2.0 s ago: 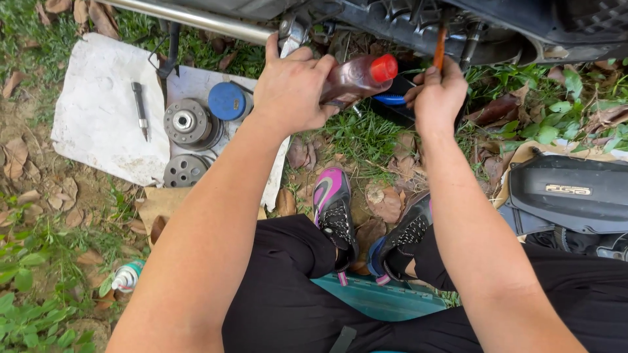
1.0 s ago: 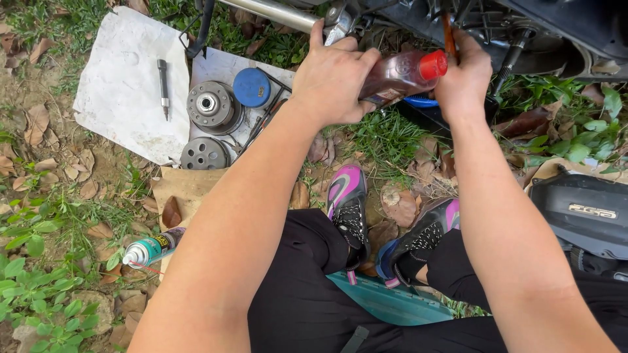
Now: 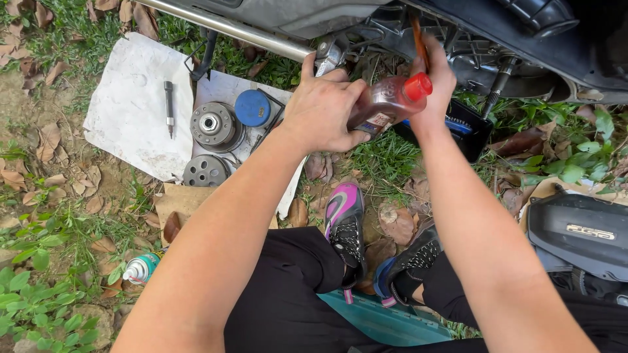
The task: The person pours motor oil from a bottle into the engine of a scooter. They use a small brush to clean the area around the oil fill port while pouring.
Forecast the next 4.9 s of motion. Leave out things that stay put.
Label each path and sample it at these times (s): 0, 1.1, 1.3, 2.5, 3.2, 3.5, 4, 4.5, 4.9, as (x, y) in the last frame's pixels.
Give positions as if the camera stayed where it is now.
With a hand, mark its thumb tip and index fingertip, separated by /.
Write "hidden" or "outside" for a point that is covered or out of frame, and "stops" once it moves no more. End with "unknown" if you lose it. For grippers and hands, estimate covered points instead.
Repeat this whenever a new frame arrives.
oil bottle with red cap: (383, 104) (375, 113) (375, 114) (377, 112) (378, 114) (376, 112) (377, 111) (374, 114) (369, 113)
small orange-handled brush: (418, 37) (383, 27) (355, 39) (388, 39) (410, 30) (397, 33) (399, 36) (377, 41) (372, 50)
right hand: (422, 61)/(423, 35) (381, 41)/(386, 24) (355, 48)/(354, 40) (388, 54)/(377, 59) (419, 46)/(417, 43) (404, 44)/(398, 41) (400, 47)/(400, 31) (381, 45)/(378, 40) (376, 53)/(369, 47)

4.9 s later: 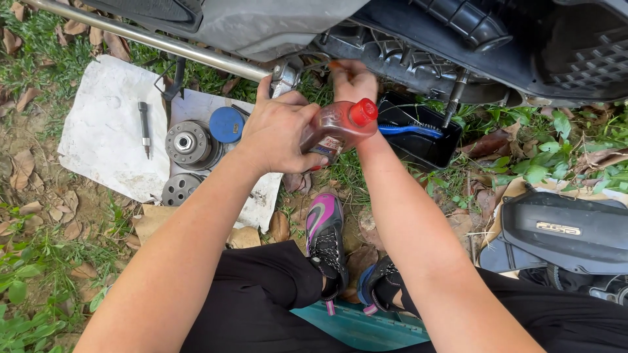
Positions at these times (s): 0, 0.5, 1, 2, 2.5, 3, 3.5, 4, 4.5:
small orange-handled brush: (335, 66) (353, 79) (374, 80) (390, 66) (392, 62) (389, 88) outside hidden hidden
left hand: (324, 163)/(315, 118) (324, 161)/(311, 129) (324, 159)/(311, 128) (326, 160)/(318, 123) (327, 162)/(317, 124) (324, 155)/(315, 122) (319, 151)/(304, 121) (321, 153)/(307, 123) (326, 153)/(308, 123)
right hand: (339, 68)/(332, 63) (360, 94)/(357, 84) (377, 95)/(376, 84) (394, 83)/(390, 66) (398, 76)/(393, 62) (397, 110)/(397, 100) (600, 158)/(591, 167) unknown

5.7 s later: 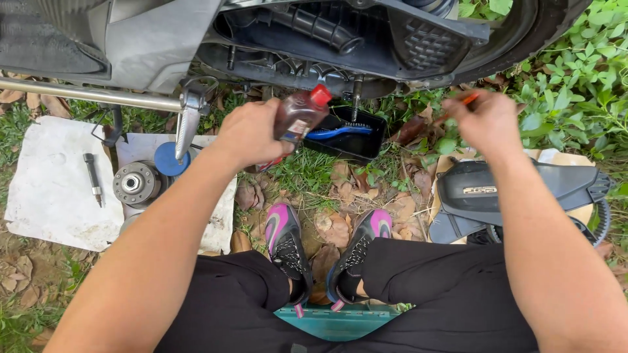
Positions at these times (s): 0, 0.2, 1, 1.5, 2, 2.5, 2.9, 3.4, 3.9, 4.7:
oil bottle with red cap: (293, 120) (286, 121) (276, 124) (285, 117) (310, 107) (304, 108) (307, 105) (304, 103) (303, 103) (292, 108)
small orange-handled brush: (456, 106) (515, 98) (525, 58) (411, 112) (392, 96) (386, 96) (394, 94) (380, 93) (355, 99) (342, 99)
left hand: (290, 149)/(278, 120) (281, 153)/(262, 130) (272, 155)/(254, 132) (278, 146)/(267, 119) (302, 124)/(296, 113) (293, 124)/(285, 107) (294, 124)/(289, 99) (290, 124)/(287, 96) (286, 123)/(283, 96) (275, 126)/(273, 102)
right hand: (449, 102)/(450, 107) (532, 61)/(527, 67) (561, 19)/(558, 27) (423, 114)/(419, 110) (397, 101)/(393, 94) (395, 105)/(389, 99) (399, 105)/(392, 96) (380, 111)/(377, 96) (356, 114)/(351, 98) (340, 111)/(340, 91)

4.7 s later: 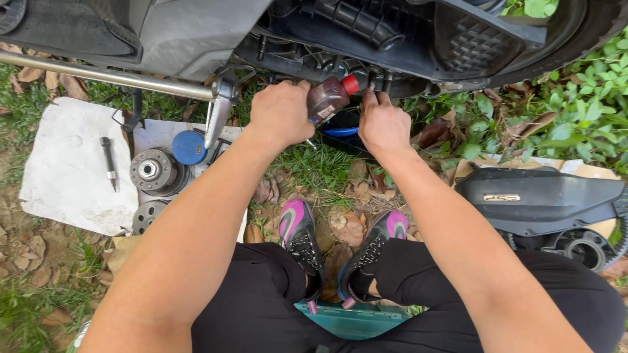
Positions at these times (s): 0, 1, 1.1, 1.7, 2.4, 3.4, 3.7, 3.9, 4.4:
oil bottle with red cap: (323, 102) (327, 105) (330, 104) (339, 110) (338, 114) (339, 114) (340, 114) (341, 114) (338, 121)
small orange-handled brush: (371, 96) (396, 101) (393, 104) (418, 109) (419, 117) (417, 121) (420, 122) stops
left hand: (305, 120)/(304, 95) (307, 121)/(306, 97) (311, 120)/(310, 95) (322, 122)/(320, 107) (324, 124)/(317, 118) (325, 131)/(324, 110) (327, 132)/(325, 110) (325, 132)/(324, 112) (320, 126)/(314, 124)
right hand: (368, 108)/(370, 88) (395, 105)/(398, 88) (388, 107)/(391, 92) (416, 110)/(413, 98) (427, 123)/(419, 114) (428, 124)/(420, 119) (430, 124)/(423, 119) stops

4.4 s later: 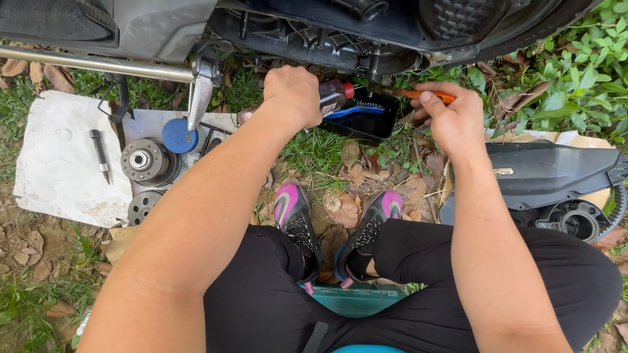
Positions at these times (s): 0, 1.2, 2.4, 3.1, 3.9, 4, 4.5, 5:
oil bottle with red cap: (325, 98) (321, 88) (320, 114) (314, 115) (319, 104) (334, 116) (295, 110) (308, 118)
small orange-handled brush: (412, 94) (400, 83) (404, 127) (395, 129) (395, 129) (397, 130) (387, 130) (381, 132)
left hand: (306, 104)/(301, 102) (306, 109)/(304, 87) (343, 110)/(322, 103) (332, 113)/(319, 103) (344, 106)/(321, 101) (360, 117)/(337, 107) (318, 107)/(299, 103) (326, 108)/(312, 106)
right hand: (423, 95)/(415, 91) (412, 81)/(403, 76) (407, 138)/(400, 126) (399, 136)/(390, 126) (399, 135)/(392, 127) (399, 136)/(392, 127) (390, 138)/(384, 129) (384, 139)/(378, 131)

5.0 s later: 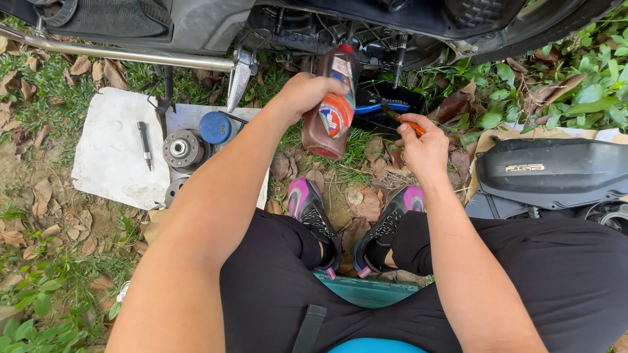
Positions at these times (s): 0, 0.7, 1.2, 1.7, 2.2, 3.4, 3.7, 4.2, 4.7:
oil bottle with red cap: (333, 104) (317, 94) (297, 81) (307, 80) (298, 93) (268, 118) (273, 115) (274, 121) (280, 117)
small orange-handled brush: (403, 121) (402, 120) (396, 121) (395, 121) (383, 122) (296, 33) (282, 44) (280, 45) (296, 30)
left hand: (350, 93)/(337, 94) (330, 86)/(318, 83) (301, 62)/(295, 66) (303, 59)/(303, 68) (304, 74)/(293, 86) (275, 136)/(266, 104) (278, 138)/(267, 110) (276, 143)/(265, 114) (278, 144)/(263, 120)
right hand: (406, 127)/(401, 120) (404, 124)/(399, 119) (397, 127)/(391, 120) (395, 127)/(391, 120) (385, 128)/(379, 121) (298, 45)/(293, 30) (283, 54)/(276, 42) (283, 50)/(278, 39) (303, 35)/(294, 26)

